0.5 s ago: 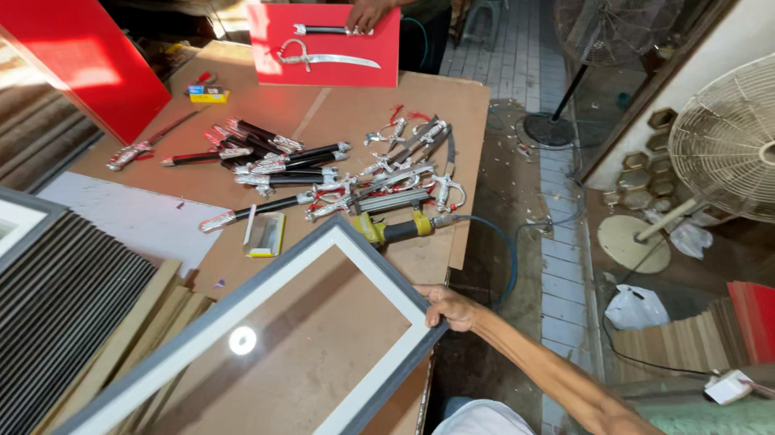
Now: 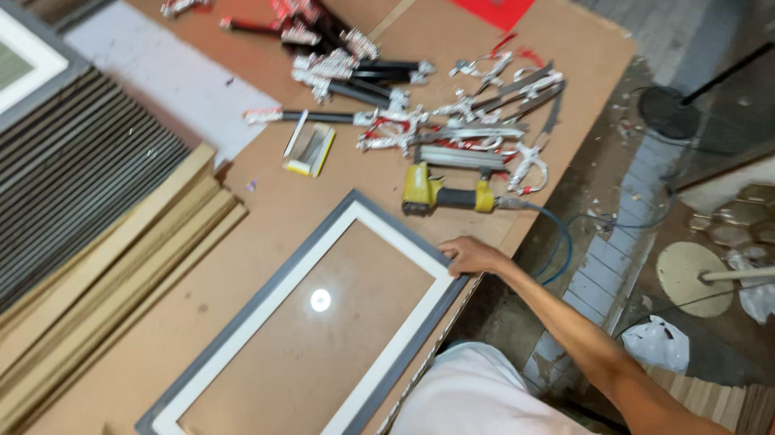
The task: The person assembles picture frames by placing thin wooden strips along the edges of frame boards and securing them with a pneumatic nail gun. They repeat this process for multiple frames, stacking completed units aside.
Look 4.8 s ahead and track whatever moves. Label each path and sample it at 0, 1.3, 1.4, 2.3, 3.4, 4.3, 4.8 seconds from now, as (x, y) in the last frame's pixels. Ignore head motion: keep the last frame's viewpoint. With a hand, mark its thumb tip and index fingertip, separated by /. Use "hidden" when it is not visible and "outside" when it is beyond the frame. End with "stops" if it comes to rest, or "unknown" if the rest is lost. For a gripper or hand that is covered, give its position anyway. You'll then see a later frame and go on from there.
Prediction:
yellow pneumatic nail gun: (448, 188) (457, 186) (449, 184) (424, 193) (429, 189) (354, 222) (352, 224)
long thin wooden strip: (107, 245) (100, 311) (101, 309) (207, 301) (247, 301) (231, 313) (236, 315)
right hand: (453, 272)/(435, 251) (491, 186)/(493, 175) (479, 187)/(483, 175) (451, 196)/(455, 186) (455, 194)/(460, 177) (401, 222)/(403, 216) (402, 222)/(403, 216)

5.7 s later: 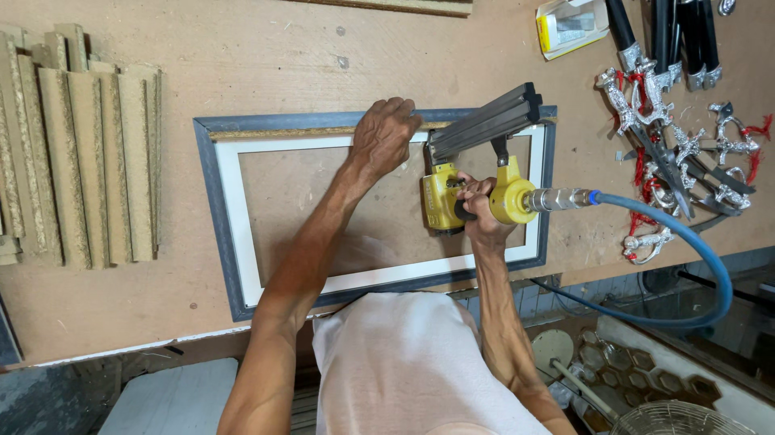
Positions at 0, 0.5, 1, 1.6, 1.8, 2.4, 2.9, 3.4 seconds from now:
yellow pneumatic nail gun: (478, 172) (463, 174) (369, 172) (378, 185) (395, 194) (528, 211) (527, 205) (516, 231)
long thin wooden strip: (378, 127) (387, 122) (396, 124) (397, 125) (397, 124) (384, 113) (380, 113) (392, 133)
left hand: (399, 129)/(412, 124) (396, 124)/(409, 119) (287, 127)/(305, 121) (296, 132)/(314, 126) (290, 130)/(308, 120) (446, 126)/(457, 108) (447, 118)/(455, 112) (388, 139)/(396, 128)
right hand: (474, 195)/(482, 192) (458, 199)/(465, 196) (370, 199)/(374, 190) (375, 211)/(382, 206) (395, 216)/(402, 218) (524, 223)/(532, 226) (528, 222)/(537, 221) (507, 251)/(517, 255)

